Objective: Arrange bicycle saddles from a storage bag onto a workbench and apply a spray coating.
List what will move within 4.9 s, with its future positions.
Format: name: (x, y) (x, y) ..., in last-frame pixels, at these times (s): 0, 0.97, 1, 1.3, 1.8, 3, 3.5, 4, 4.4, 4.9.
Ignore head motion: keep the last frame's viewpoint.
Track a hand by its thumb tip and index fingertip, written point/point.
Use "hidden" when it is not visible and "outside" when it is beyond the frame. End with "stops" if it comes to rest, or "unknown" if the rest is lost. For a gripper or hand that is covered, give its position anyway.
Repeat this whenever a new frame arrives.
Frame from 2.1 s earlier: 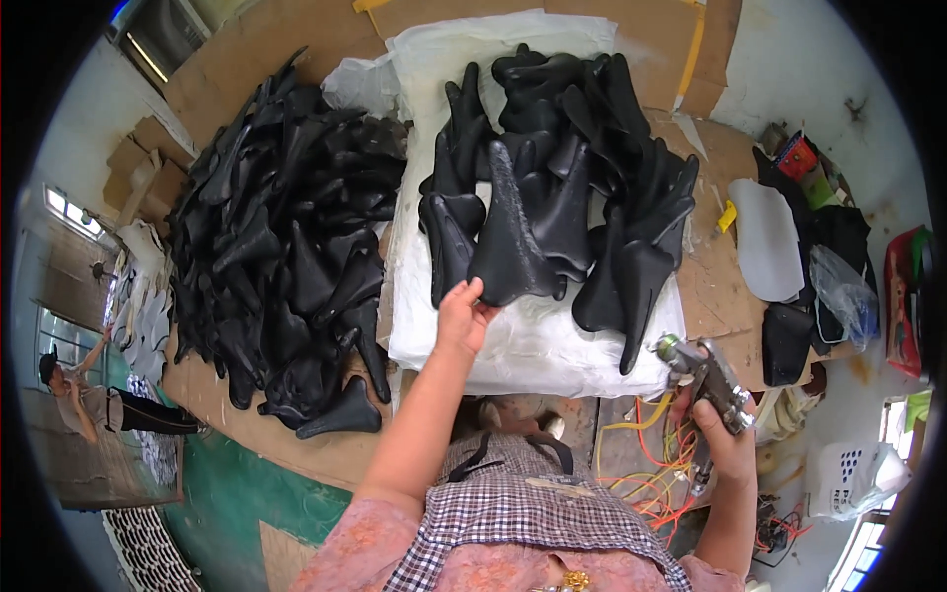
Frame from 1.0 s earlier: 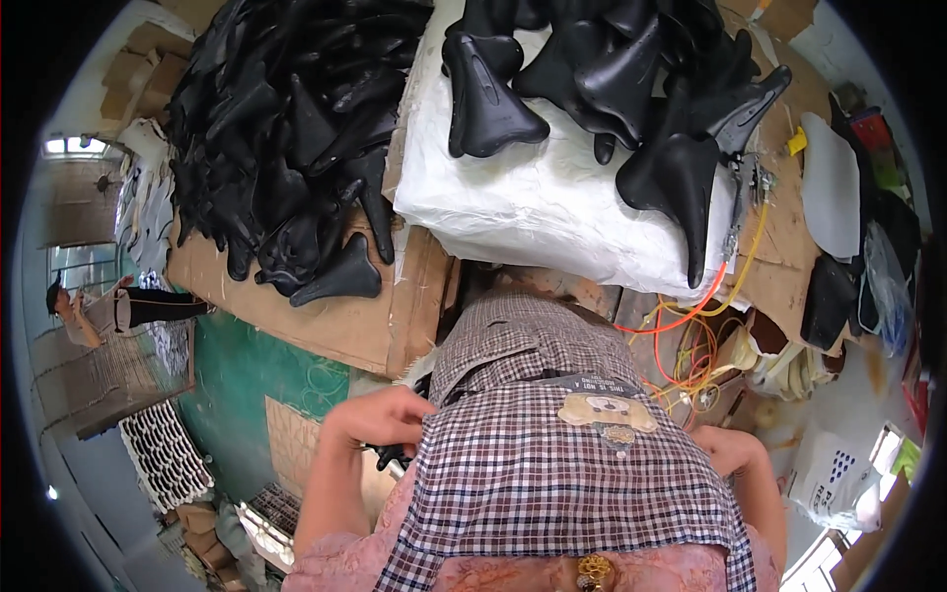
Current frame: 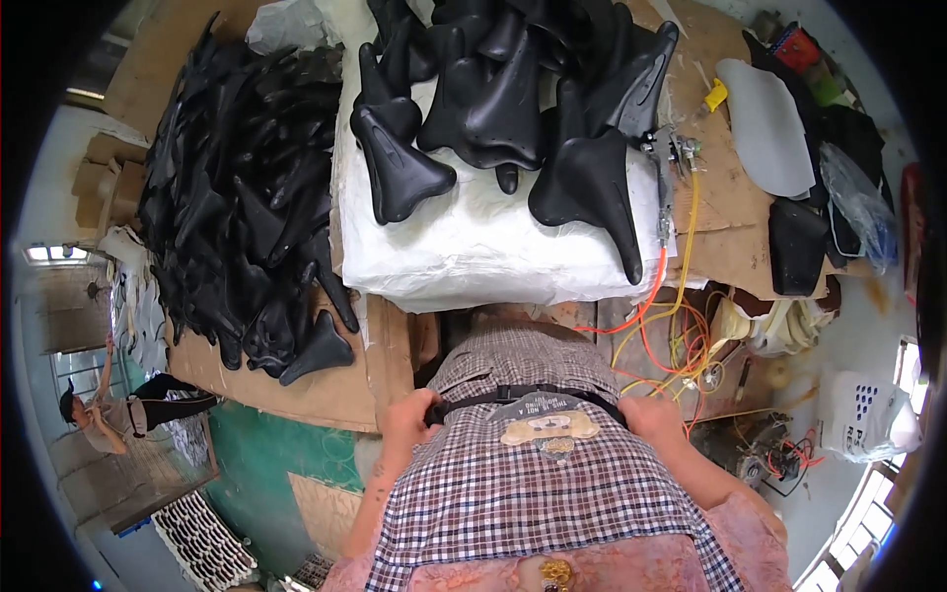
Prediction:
metal spray gun: (667, 151) (667, 151) (667, 151) (668, 153) (724, 259) (344, 240) (415, 300) (446, 309) (415, 311) (302, 206)
black grooved bicycle saddle: (398, 172) (398, 172) (398, 172) (398, 172) (398, 172) (448, 181) (461, 185) hidden hidden hidden
black bicycle saddle: (593, 186) (599, 182) (595, 182) (596, 176) (425, 74) hidden hidden hidden hidden hidden
black bicycle saddle: hidden hidden hidden hidden hidden (386, 124) (386, 124) (386, 124) (392, 192) hidden
left hand: (442, 422)/(436, 402) (568, 188)/(542, 166) (571, 186)/(542, 163) (579, 179)/(568, 175) (370, 80)/(365, 75) (411, 209)/(419, 218) (437, 209)/(441, 215) (412, 173)/(408, 161) (362, 216)/(361, 195) (284, 182)/(290, 170)
right hand: (614, 424)/(625, 417) (640, 376)/(628, 359) (649, 365)/(628, 347) (658, 189)/(674, 156) (698, 316)/(692, 234) (459, 293)/(481, 216) (501, 349)/(522, 282) (519, 351)/(543, 282) (516, 359)/(543, 266) (428, 262)/(469, 189)

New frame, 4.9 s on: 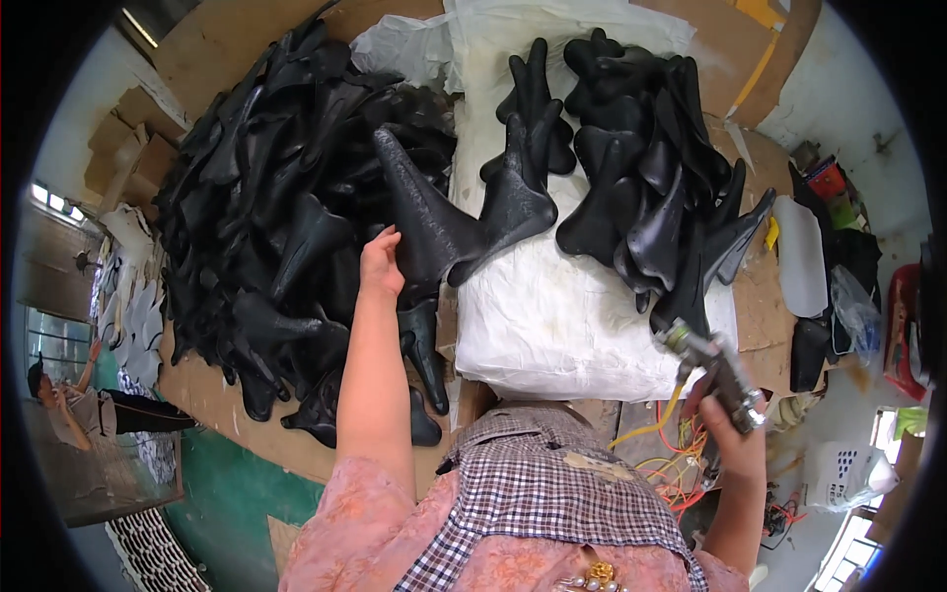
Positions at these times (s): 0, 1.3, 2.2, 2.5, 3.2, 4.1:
metal spray gun: (718, 374) (759, 388) (679, 191) (650, 189) (659, 168) (653, 109)
black bicycle saddle: hidden hidden (524, 196) (531, 199) (497, 142) hidden
left hand: (394, 235)/(399, 223) (511, 192)/(506, 191) (487, 180)/(486, 175) (515, 185)/(520, 177) (480, 119)/(491, 117) (456, 120)/(462, 125)
right hand: (704, 402)/(714, 347) (719, 431)/(733, 369) (687, 289)/(704, 240) (666, 292)/(682, 239) (673, 253)/(685, 227) (675, 199)/(694, 175)

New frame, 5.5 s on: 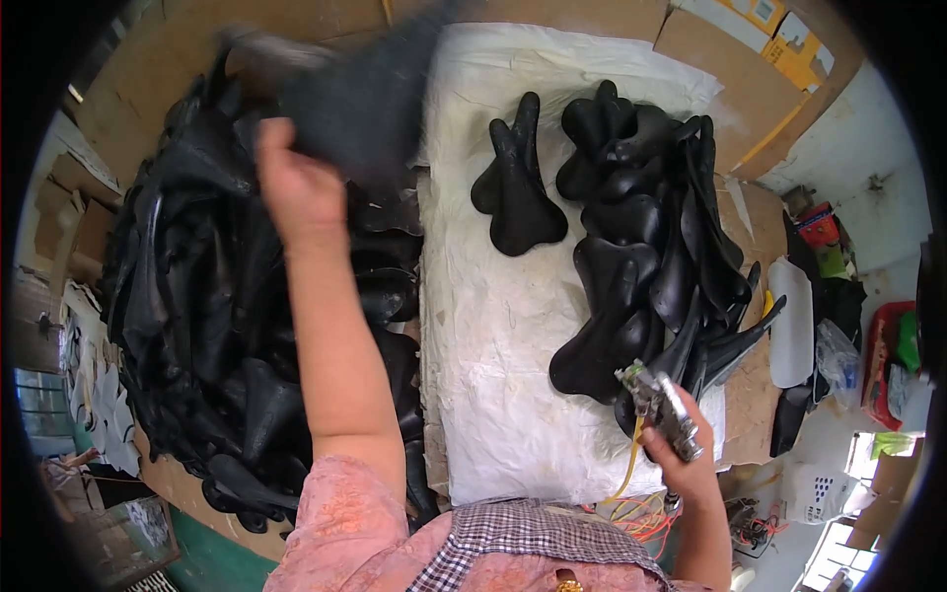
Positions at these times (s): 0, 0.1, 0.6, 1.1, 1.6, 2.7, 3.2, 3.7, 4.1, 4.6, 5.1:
metal spray gun: (661, 408) (673, 387) (664, 393) (676, 348) (646, 409) (720, 434) (720, 462) (768, 497) (758, 521) (769, 541) (759, 539)
black bicycle saddle: (360, 107) (209, 64) hidden hidden hidden hidden hidden hidden hidden hidden hidden
black bicycle saddle: (522, 204) (522, 204) (523, 204) (453, 138) hidden hidden hidden hidden hidden hidden hidden
black bicycle saddle: hidden hidden hidden hidden hidden (606, 89) (492, 221) hidden hidden hidden hidden
black bicycle saddle: hidden hidden hidden hidden hidden hidden hidden (537, 313) (538, 339) (567, 307) hidden
left hand: (285, 136)/(298, 126) (267, 124)/(285, 116) (498, 195)/(498, 183) (423, 131)/(433, 121) (444, 132)/(445, 120) (583, 91)/(568, 73) (505, 245)/(487, 213) (536, 336)/(534, 314) (535, 357)/(536, 338) (560, 339)/(554, 311) (532, 331)/(543, 320)
right hand: (642, 436)/(663, 386) (658, 420)/(681, 365) (648, 425)/(662, 373) (661, 379)/(678, 325) (633, 439)/(646, 387) (704, 461)/(719, 419) (706, 495)/(722, 444) (750, 529)/(767, 479) (745, 545)/(759, 505) (758, 564)/(770, 523) (744, 564)/(758, 526)

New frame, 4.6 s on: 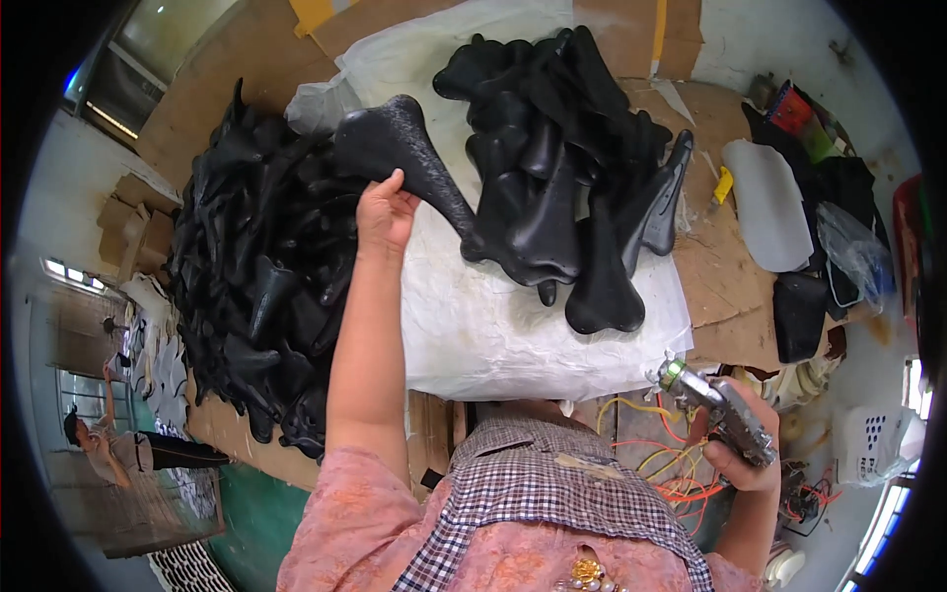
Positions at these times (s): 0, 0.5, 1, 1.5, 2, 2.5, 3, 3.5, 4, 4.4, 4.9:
metal spray gun: (721, 411) (712, 419) (681, 417) (708, 423) (664, 459) (690, 431) (680, 442) (674, 441) (688, 424) (668, 348) (637, 418)
black bicycle saddle: (547, 226) (547, 226) (548, 236) (493, 249) hidden hidden hidden hidden hidden hidden hidden
black bicycle saddle: hidden hidden hidden hidden (543, 238) (504, 286) (448, 239) hidden hidden hidden hidden
black bicycle saddle: hidden hidden hidden hidden hidden (532, 221) (532, 221) (532, 221) (493, 239) (382, 213) hidden
left hand: (396, 172)/(395, 159) (388, 176)/(407, 176) (522, 243)/(524, 229) (461, 264)/(467, 243) (519, 246)/(520, 250) (470, 302)/(480, 297) (423, 267)/(434, 259) (463, 190)/(462, 185) (463, 210)/(467, 200) (347, 214)/(346, 202) (480, 204)/(488, 191)
right hand: (705, 455)/(714, 379) (691, 461)/(709, 396) (658, 459)/(682, 393) (675, 472)/(710, 387) (635, 497)/(669, 430) (656, 471)/(687, 400) (650, 472)/(678, 413) (650, 474)/(680, 416) (657, 470)/(686, 398) (633, 388)/(670, 316) (600, 453)/(638, 392)

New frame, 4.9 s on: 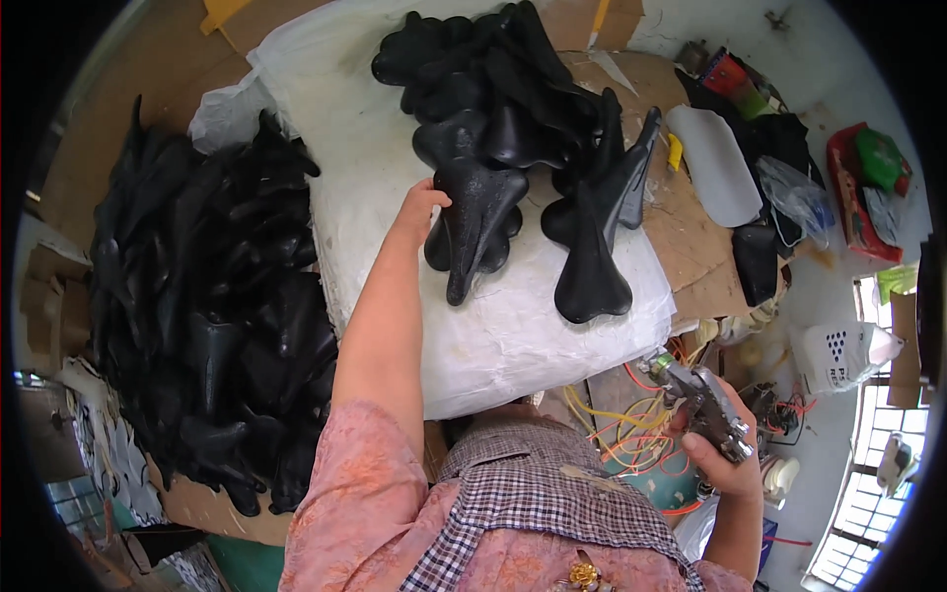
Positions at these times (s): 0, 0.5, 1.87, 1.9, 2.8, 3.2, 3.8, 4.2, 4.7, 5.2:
metal spray gun: (703, 403) (713, 430) (713, 362) (716, 354) (655, 301) (686, 324) (670, 125) (569, 117) (546, 165) (659, 194)
black bicycle saddle: (476, 215) (182, 180) hidden hidden hidden hidden hidden hidden hidden hidden
black bicycle saddle: hidden hidden hidden hidden (467, 180) (209, 165) hidden hidden hidden hidden
left hand: (446, 201)/(452, 186) (227, 230)/(231, 228) (422, 250)/(427, 235) (414, 249)/(418, 233) (435, 187)/(443, 183) (198, 186)/(207, 168) (497, 104)/(469, 116) (503, 154)/(491, 163) (469, 91)/(454, 91) (481, 61)/(477, 64)
right hand: (681, 443)/(693, 379) (695, 462)/(709, 408) (699, 411)/(698, 344) (701, 398)/(702, 328) (638, 336)/(650, 275) (671, 358)/(676, 302) (661, 134)/(657, 130) (565, 132)/(560, 114) (545, 181)/(538, 153) (660, 217)/(649, 177)

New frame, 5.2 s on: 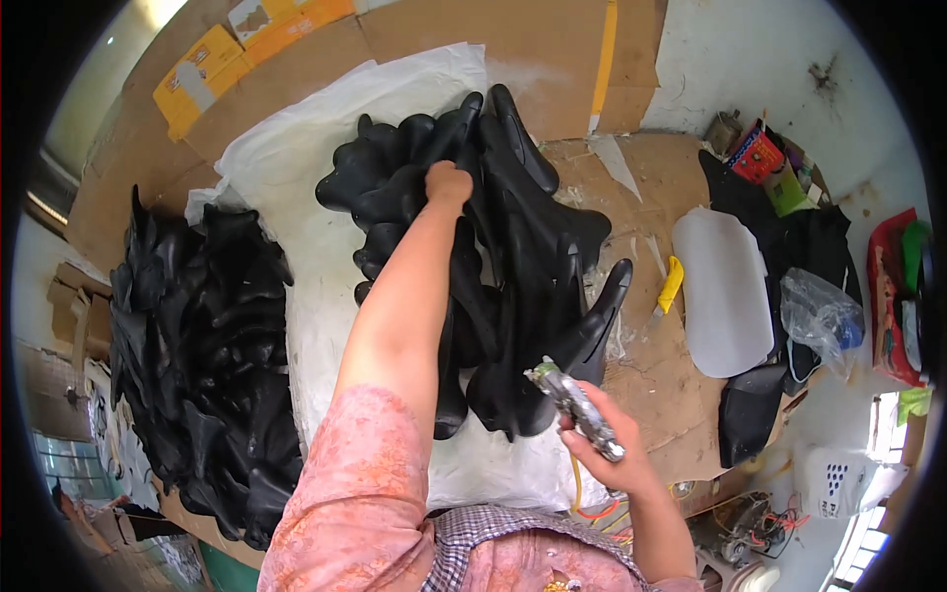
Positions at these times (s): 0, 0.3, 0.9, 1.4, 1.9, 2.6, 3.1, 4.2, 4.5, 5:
metal spray gun: (577, 408) (646, 463) (678, 563) (688, 522) (677, 567) (716, 501) (719, 501) (654, 530) (595, 541) (557, 557)
black bicycle saddle: hidden (446, 169) (465, 274) hidden hidden hidden hidden hidden hidden hidden
black bicycle saddle: hidden (522, 387) (522, 387) (532, 399) (493, 375) (381, 306) hidden hidden hidden hidden
black bicycle saddle: hidden hidden hidden hidden hidden hidden (455, 213) (265, 202) hidden hidden
left hand: (458, 173)/(458, 173) (408, 164)/(412, 152) (429, 264)/(433, 252) (546, 377)/(517, 366) (466, 381)/(478, 355) (335, 312)/(357, 294) (433, 211)/(432, 213) (235, 219)/(234, 215) (270, 361)/(272, 352) (388, 318)/(388, 287)
right hand: (566, 438)/(573, 385) (630, 500)/(643, 436) outside/(676, 540) (668, 553)/(685, 497) outside/(676, 544) (689, 536)/(712, 469) (702, 545)/(713, 469) (625, 573)/(664, 495) (573, 574)/(603, 508) (532, 588)/(559, 534)

